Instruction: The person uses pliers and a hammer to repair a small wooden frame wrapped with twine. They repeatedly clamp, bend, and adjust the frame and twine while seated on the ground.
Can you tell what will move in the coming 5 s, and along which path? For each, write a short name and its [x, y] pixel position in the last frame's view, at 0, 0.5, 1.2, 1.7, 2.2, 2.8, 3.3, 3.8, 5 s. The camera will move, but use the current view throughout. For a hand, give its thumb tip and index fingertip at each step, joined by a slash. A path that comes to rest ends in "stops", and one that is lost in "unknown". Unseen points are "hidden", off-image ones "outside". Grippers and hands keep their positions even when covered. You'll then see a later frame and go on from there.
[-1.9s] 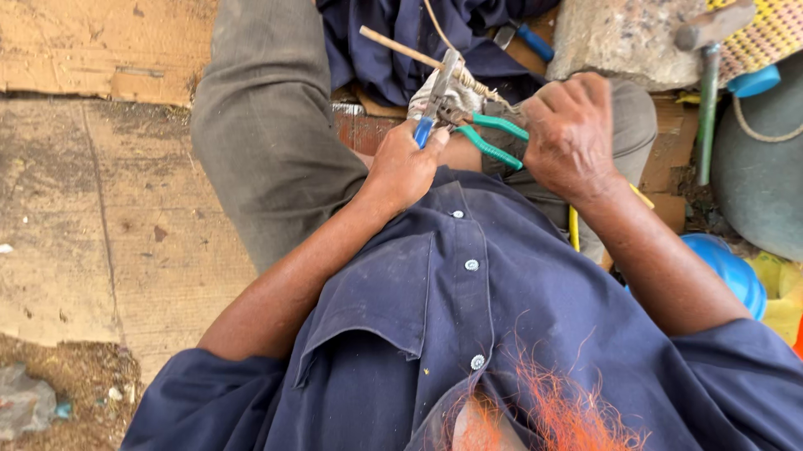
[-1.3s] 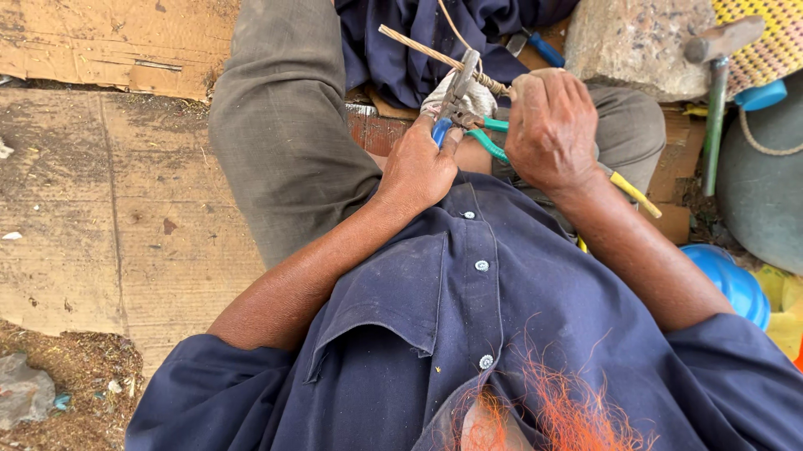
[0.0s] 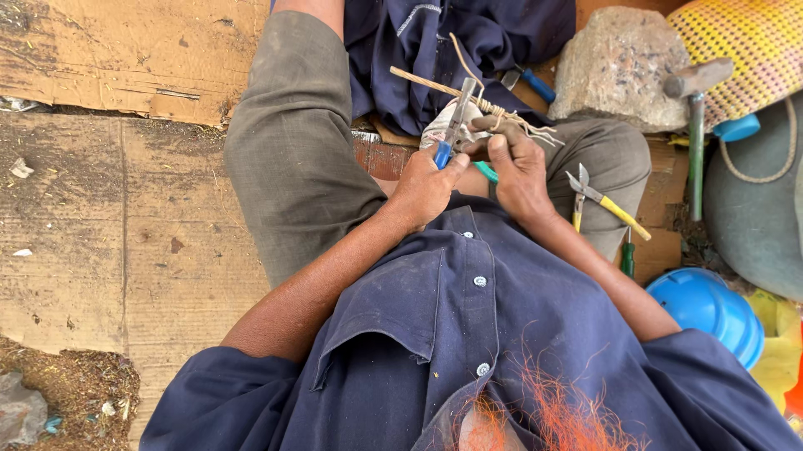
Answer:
blue-handled pliers: [453, 128] [452, 131] [486, 167] [475, 144] [455, 124] [481, 140] [459, 132] [449, 124] [456, 127]
straight twisted bundle of tan wire: [467, 98] [465, 98] [505, 138] [494, 111] [466, 90] [498, 112] [469, 96] [457, 92] [464, 96]
long bent tan wire strand: [479, 85] [480, 80] [533, 126] [519, 103] [483, 79] [515, 97] [491, 87] [474, 82] [482, 87]
left hand: [465, 157]/[458, 167] [445, 160]/[434, 148] [476, 195]/[465, 177] [485, 177]/[487, 159] [460, 153]/[455, 145] [473, 173]/[462, 159] [466, 164]/[458, 152] [454, 153]/[444, 151] [450, 160]/[439, 151]
right hand: [494, 135]/[476, 128] [506, 125]/[494, 148] [532, 159]/[548, 179] [507, 160]/[500, 186] [477, 145]/[476, 148] [530, 107]/[540, 121] [495, 155]/[485, 176] [468, 160]/[477, 155] [476, 169]/[478, 183]

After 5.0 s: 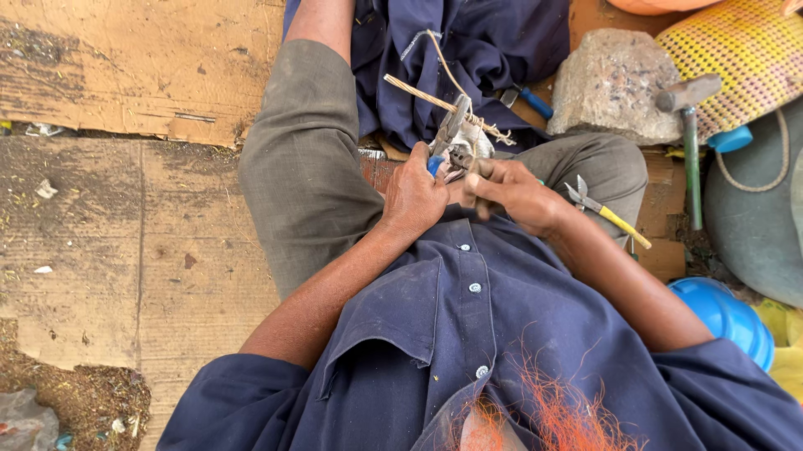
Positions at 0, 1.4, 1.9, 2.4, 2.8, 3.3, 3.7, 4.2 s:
blue-handled pliers: [445, 139] [435, 125] [459, 146] [429, 125] [431, 121] [452, 149] [438, 137] [440, 129]
straight twisted bundle of tan wire: [452, 110] [439, 93] [472, 119] [441, 92] [437, 88] [467, 121] [449, 103] [448, 98]
long bent tan wire strand: [467, 100] [459, 95] [502, 130] [465, 103] [476, 110] [496, 127] [465, 118] [473, 117]
left hand: [442, 170]/[431, 162] [443, 151]/[430, 148] [452, 173]/[443, 154] [446, 156]/[441, 160] [435, 151]/[419, 144] [444, 176]/[439, 160] [442, 159]/[430, 158] [440, 159]/[419, 148]
right hand: [466, 177]/[468, 191] [484, 160]/[470, 167] [561, 87]/[557, 85] [467, 158]/[462, 154] [489, 163]/[503, 167] [545, 74]/[549, 73] [477, 151]/[477, 160] [501, 191]/[512, 209]

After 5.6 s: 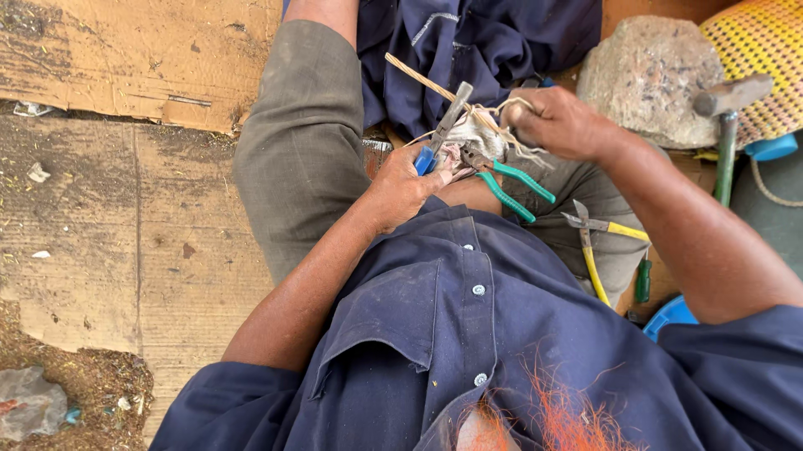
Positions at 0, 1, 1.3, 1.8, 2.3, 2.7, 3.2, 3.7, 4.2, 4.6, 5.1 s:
blue-handled pliers: [440, 133] [462, 119] [465, 123] [464, 140] [457, 139] [453, 139] [446, 137] [452, 146] [469, 153] [462, 151] [456, 145]
straight twisted bundle of tan wire: [464, 106] [484, 95] [483, 99] [496, 110] [483, 104] [473, 102] [463, 101] [485, 115] [510, 130] [505, 128] [476, 111]
long bent tan wire strand: [489, 110] [526, 108] [582, 19] hidden hidden hidden hidden hidden hidden hidden hidden
left hand: [453, 172]/[455, 159] [459, 159]/[441, 142] [464, 161]/[449, 147] [484, 174]/[477, 158] [475, 173]/[465, 165] [471, 169]/[458, 168] [467, 168]/[459, 172] [480, 182]/[470, 188] [489, 196]/[478, 196] [486, 185]/[476, 194] [474, 172]/[468, 164]
right hand: [511, 118]/[515, 120] [578, 139]/[565, 145] [642, 76]/[629, 95] [701, 33]/[692, 34] [554, 164]/[563, 137] [541, 163]/[554, 157] [509, 165]/[509, 168] [530, 153]/[525, 160] [556, 149]/[555, 155] [496, 170]/[492, 181] [491, 189]/[491, 209]

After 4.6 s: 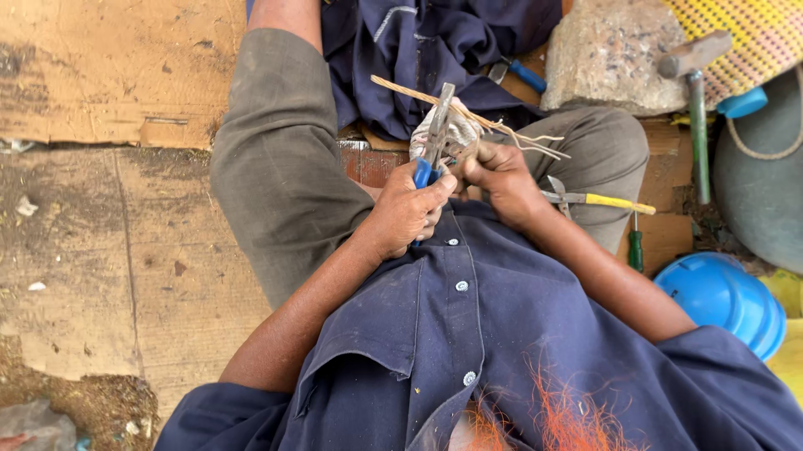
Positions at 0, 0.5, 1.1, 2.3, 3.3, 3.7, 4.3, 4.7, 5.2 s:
blue-handled pliers: [434, 142] [423, 138] [425, 144] [397, 179] stops
straight twisted bundle of tan wire: [467, 114] [437, 99] [430, 104] [393, 80] [442, 99] [423, 122] [409, 102] [423, 108] [464, 119]
thin tan wire strand: [483, 133] [466, 140] [490, 124] [420, 114] [482, 97] hidden hidden hidden hidden
left hand: [454, 175]/[446, 185] [442, 162]/[436, 155] [430, 168]/[416, 150] [396, 86]/[412, 108] [434, 105]/[437, 123] [420, 113]/[428, 119] [412, 108]/[419, 111] [424, 121]/[431, 123] [473, 143]/[474, 139]
right hand: [466, 158]/[464, 169] [461, 178]/[464, 198] [520, 148]/[502, 141] [458, 148]/[454, 155] [493, 148]/[494, 143] outside [456, 176]/[450, 156] [449, 158]/[451, 149] [477, 141]/[473, 137]

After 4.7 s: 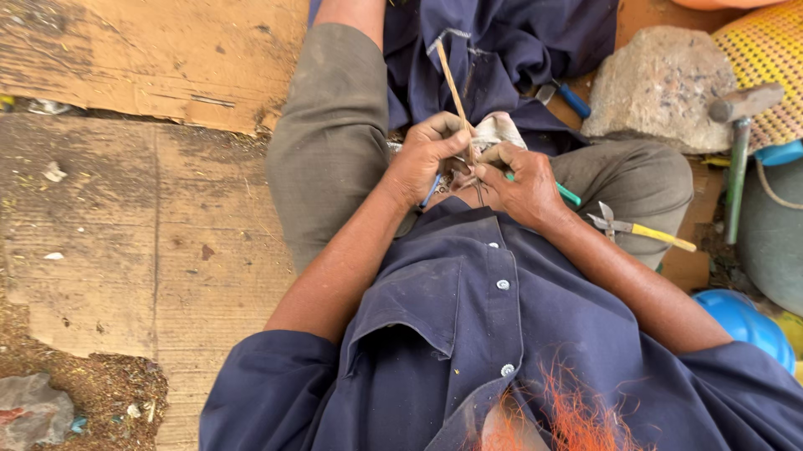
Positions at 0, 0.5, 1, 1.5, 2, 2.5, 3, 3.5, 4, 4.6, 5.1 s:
straight twisted bundle of tan wire: [463, 120] [496, 137] [510, 147] [512, 156] [523, 135] [502, 125] [508, 127] [508, 129] [515, 120] [508, 110] [516, 128]
thin tan wire strand: hidden hidden hidden hidden hidden hidden hidden hidden hidden [508, 126] [563, 99]
left hand: [463, 133]/[468, 135] [502, 160]/[502, 157] [506, 181]/[504, 171] [492, 184]/[497, 173] [477, 178]/[479, 171] [472, 147]/[471, 158] [479, 151]/[476, 155] [480, 146]/[477, 151] [480, 142]/[479, 155] [474, 136]/[472, 148] [479, 153]/[475, 174]
right hand: [481, 170]/[483, 162] [504, 159]/[501, 156] [508, 173]/[502, 174] [504, 179]/[496, 184] [503, 189]/[502, 191] [485, 168]/[491, 173] [490, 157]/[483, 150] [480, 162]/[482, 156] [492, 150]/[501, 145] [493, 150]/[503, 149] [526, 125]/[533, 122]

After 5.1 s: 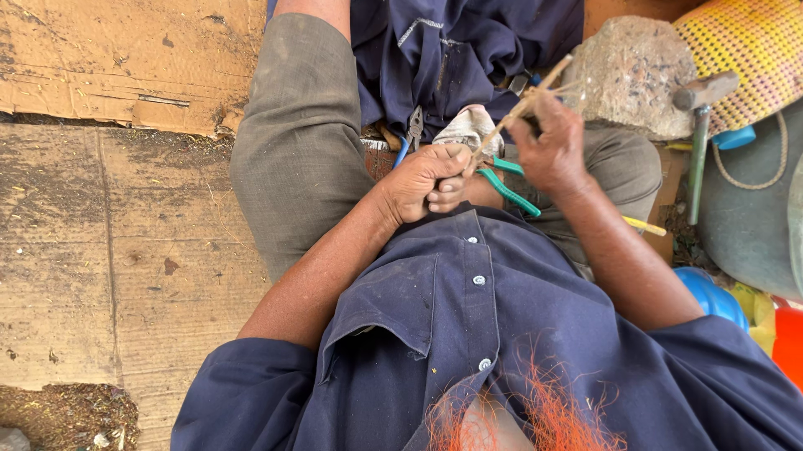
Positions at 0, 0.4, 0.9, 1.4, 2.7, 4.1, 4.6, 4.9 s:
straight twisted bundle of tan wire: [503, 124] [510, 133] [503, 116] [490, 116] [499, 122] [484, 110] [498, 120] [491, 113]
thin tan wire strand: [550, 93] [558, 64] hidden hidden hidden hidden hidden hidden
left hand: [466, 151]/[463, 173] [466, 158]/[467, 174] [463, 146]/[470, 153] [458, 144]/[468, 136] [467, 157]/[462, 176] [453, 146]/[446, 163] [467, 150]/[464, 165] [468, 152]/[473, 172]
right hand: [512, 119]/[520, 117] [542, 125]/[548, 129] [707, 34]/[704, 32] [470, 150]/[467, 149] [484, 144]/[483, 138] [489, 148]/[495, 146] [482, 146]/[486, 148] [491, 144]/[497, 145]

